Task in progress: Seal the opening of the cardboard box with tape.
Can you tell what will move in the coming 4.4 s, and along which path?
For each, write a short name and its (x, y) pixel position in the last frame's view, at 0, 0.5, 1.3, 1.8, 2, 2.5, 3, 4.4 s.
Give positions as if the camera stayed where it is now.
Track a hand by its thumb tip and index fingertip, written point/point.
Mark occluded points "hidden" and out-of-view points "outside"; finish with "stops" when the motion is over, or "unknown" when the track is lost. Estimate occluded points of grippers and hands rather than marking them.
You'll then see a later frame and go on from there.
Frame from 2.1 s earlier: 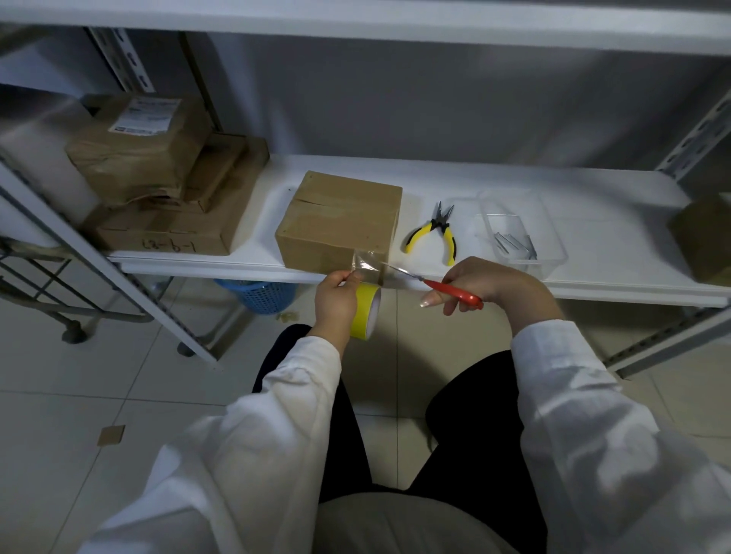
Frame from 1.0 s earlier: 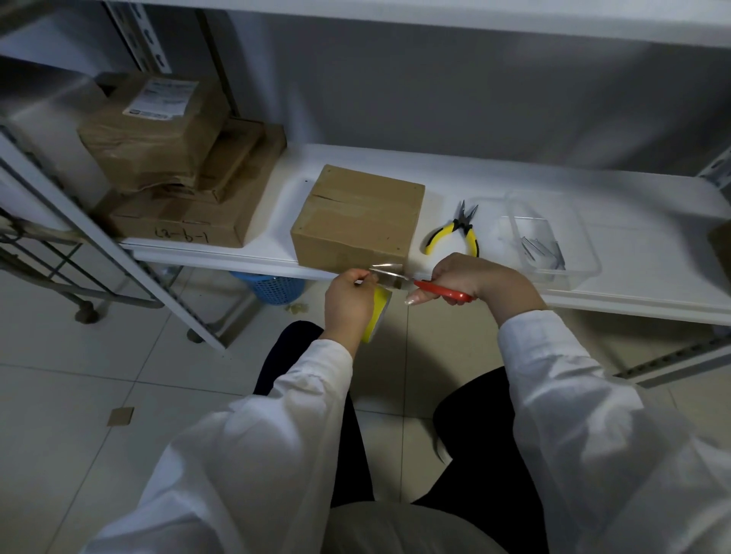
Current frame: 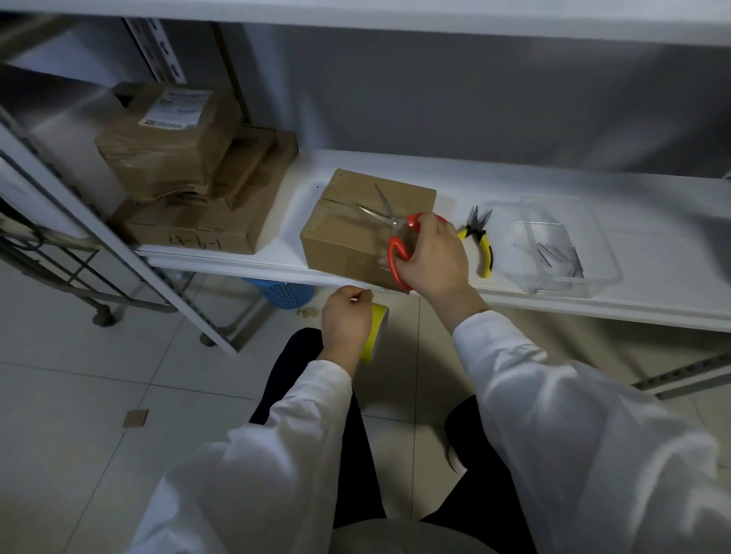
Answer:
small cardboard box: (368, 225) (372, 223) (383, 222) (367, 228) stops
yellow tape roll: (373, 332) (383, 330) (380, 310) (366, 317) (388, 311) (384, 325) (389, 309) (399, 311)
red-handled scissors: (397, 228) (400, 231) (464, 213) (445, 229) (411, 236) (418, 212) (425, 214) (419, 227)
left hand: (364, 289)/(368, 294) (377, 287)/(380, 292) (376, 264)/(379, 272) (361, 266)/(362, 272) (379, 260)/(384, 268) (427, 278)/(402, 280) (390, 254)/(393, 266) (414, 295)/(380, 275)
right hand: (385, 249)/(417, 222) (393, 258)/(417, 226) (449, 226)/(450, 237) (409, 236)/(426, 244) (378, 262)/(399, 246) (402, 245)/(414, 225) (402, 241)/(416, 227) (385, 231)/(416, 246)

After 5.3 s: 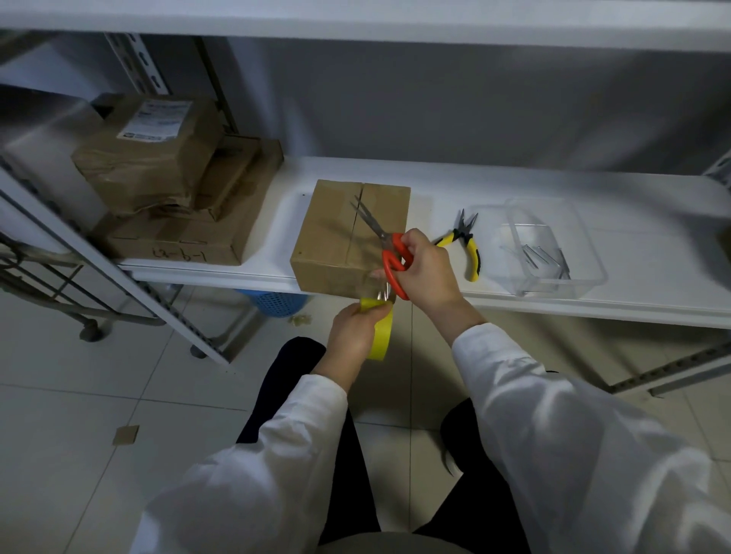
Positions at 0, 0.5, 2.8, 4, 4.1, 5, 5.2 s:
small cardboard box: (351, 238) (351, 238) (351, 238) (355, 233) (357, 234) (376, 207) (401, 206)
yellow tape roll: (378, 329) (374, 339) (369, 345) (345, 336) (342, 332) (393, 305) (419, 306)
red-handled scissors: (387, 243) (389, 243) (416, 300) (376, 251) (381, 253) (449, 244) (461, 202)
left hand: (386, 301)/(381, 303) (380, 303)/(357, 306) (365, 308)/(366, 306) (342, 295)/(344, 296) (339, 289)/(342, 291) (405, 269)/(404, 280) (434, 274)/(433, 284)
right hand: (369, 269)/(395, 247) (372, 267)/(397, 246) (395, 312)/(423, 320) (377, 264)/(391, 240) (383, 265)/(395, 237) (430, 260)/(425, 262) (424, 194)/(432, 213)

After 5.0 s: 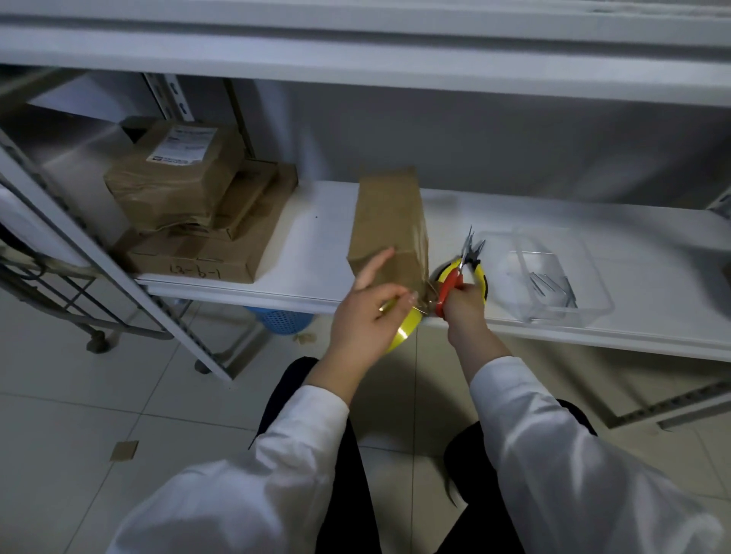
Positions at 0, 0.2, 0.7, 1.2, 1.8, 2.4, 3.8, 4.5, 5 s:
small cardboard box: (388, 233) (413, 233) (397, 234) (380, 260) stops
yellow tape roll: (403, 328) (429, 330) (425, 324) (413, 338) (411, 344) (405, 347) (411, 342) (405, 352) (405, 347)
red-handled scissors: (458, 270) (470, 230) (478, 254) (461, 277) (457, 269) (443, 272) (416, 265) (414, 266) (411, 271)
left hand: (417, 293)/(414, 304) (444, 299)/(443, 308) (437, 294)/(443, 296) (414, 295)/(419, 295) (401, 290)/(411, 303) (399, 291)/(406, 302) (429, 321)/(430, 304) (423, 306)/(388, 303) (407, 317)/(398, 312)
right hand: (439, 284)/(434, 286) (436, 222)/(442, 240) (436, 255)/(429, 255) (426, 283)/(426, 290) (421, 273)/(437, 281) (408, 284)/(429, 283) (402, 287)/(423, 268) (393, 294)/(420, 268) (396, 298)/(419, 269)

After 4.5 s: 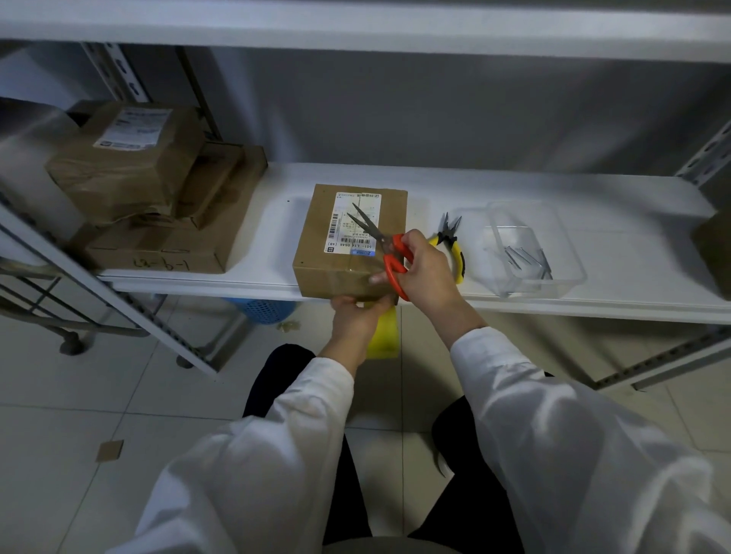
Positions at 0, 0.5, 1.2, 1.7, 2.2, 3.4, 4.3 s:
yellow tape roll: (384, 332) (384, 328) (376, 350) (370, 354) (369, 356) (355, 363) (341, 345)
red-handled scissors: (388, 244) (386, 250) (385, 249) (409, 241) (431, 306) (413, 308) (388, 250)
left hand: (400, 286)/(366, 284) (384, 298)/(376, 293) (381, 308)/(377, 316) (369, 310)/(369, 317) (367, 308)/(368, 317) (353, 314)/(355, 326) (331, 301)/(335, 311)
right hand: (368, 275)/(395, 246) (372, 279)/(394, 248) (381, 271)/(395, 244) (386, 272)/(404, 249) (405, 322)/(434, 323) (388, 320)/(434, 324) (390, 269)/(403, 241)

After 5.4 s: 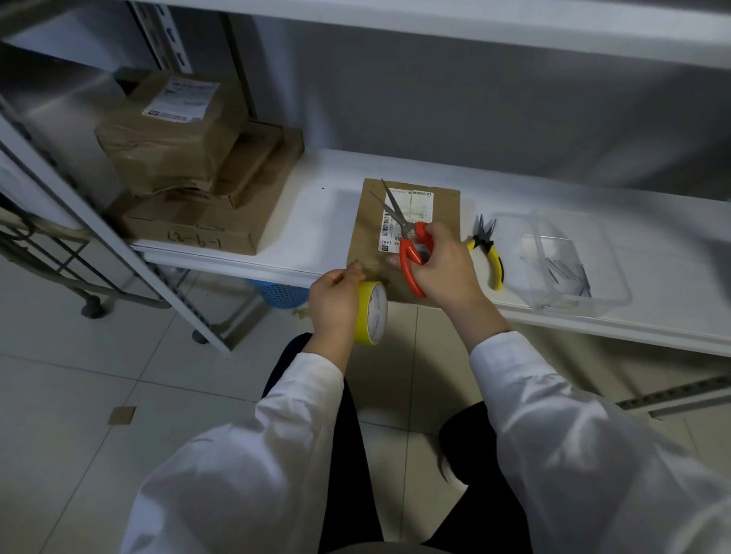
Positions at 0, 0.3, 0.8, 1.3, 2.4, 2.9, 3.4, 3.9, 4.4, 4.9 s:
yellow tape roll: (370, 313) (369, 314) (365, 313) (363, 318) (358, 328) (362, 326) (364, 332) stops
red-handled scissors: (408, 234) (407, 232) (386, 229) (356, 245) (352, 242) (361, 248) (402, 266) (430, 300) (418, 292) (403, 292)
left hand: (358, 261)/(365, 276) (359, 261)/(365, 275) (357, 260)/(361, 274) (327, 251)/(357, 272) (371, 294)/(362, 293) (359, 290)/(363, 293) (355, 293)/(365, 298) (356, 297)/(366, 299) (356, 293)/(363, 297) (354, 297)/(358, 298)
right hand: (387, 253)/(417, 226) (384, 252)/(416, 226) (375, 239)/(405, 222) (348, 264)/(367, 237) (347, 260)/(367, 233) (364, 269)/(369, 234) (374, 288)/(399, 280) (404, 318)/(435, 312) (391, 310)/(426, 300) (372, 312)/(411, 308)

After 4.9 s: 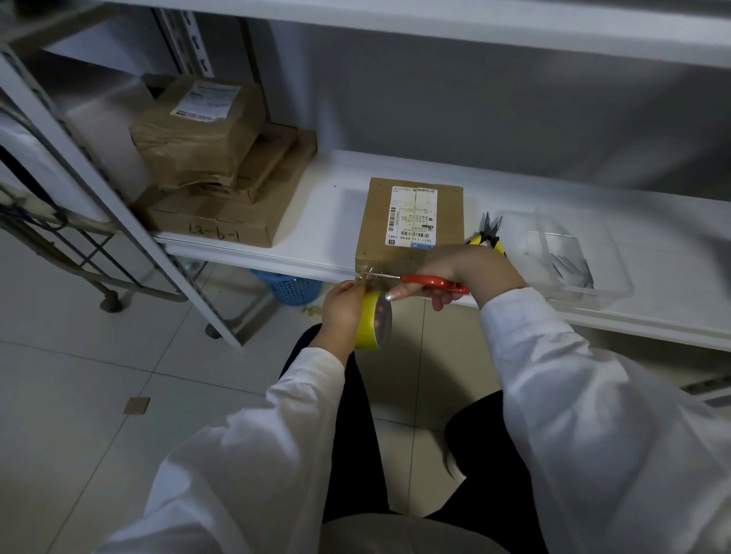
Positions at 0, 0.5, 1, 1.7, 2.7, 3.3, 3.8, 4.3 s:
yellow tape roll: (372, 320) (371, 321) (360, 328) (358, 326) (347, 315) (348, 314) (347, 314) (369, 291)
red-handled scissors: (412, 280) (405, 284) (409, 295) (404, 229) (394, 237) (383, 233) (413, 243) (454, 231)
left hand: (365, 286)/(369, 287) (366, 287)/(369, 284) (352, 297)/(359, 298) (374, 273)/(363, 294) (345, 274)/(349, 281) (344, 276)/(347, 278) (341, 277)/(344, 279) (385, 250)/(383, 256)
right hand: (383, 297)/(419, 296) (387, 303)/(416, 287) (395, 322)/(423, 303) (381, 268)/(404, 233) (382, 275)/(412, 228) (361, 253)/(404, 229) (414, 254)/(417, 231) (439, 241)/(471, 224)

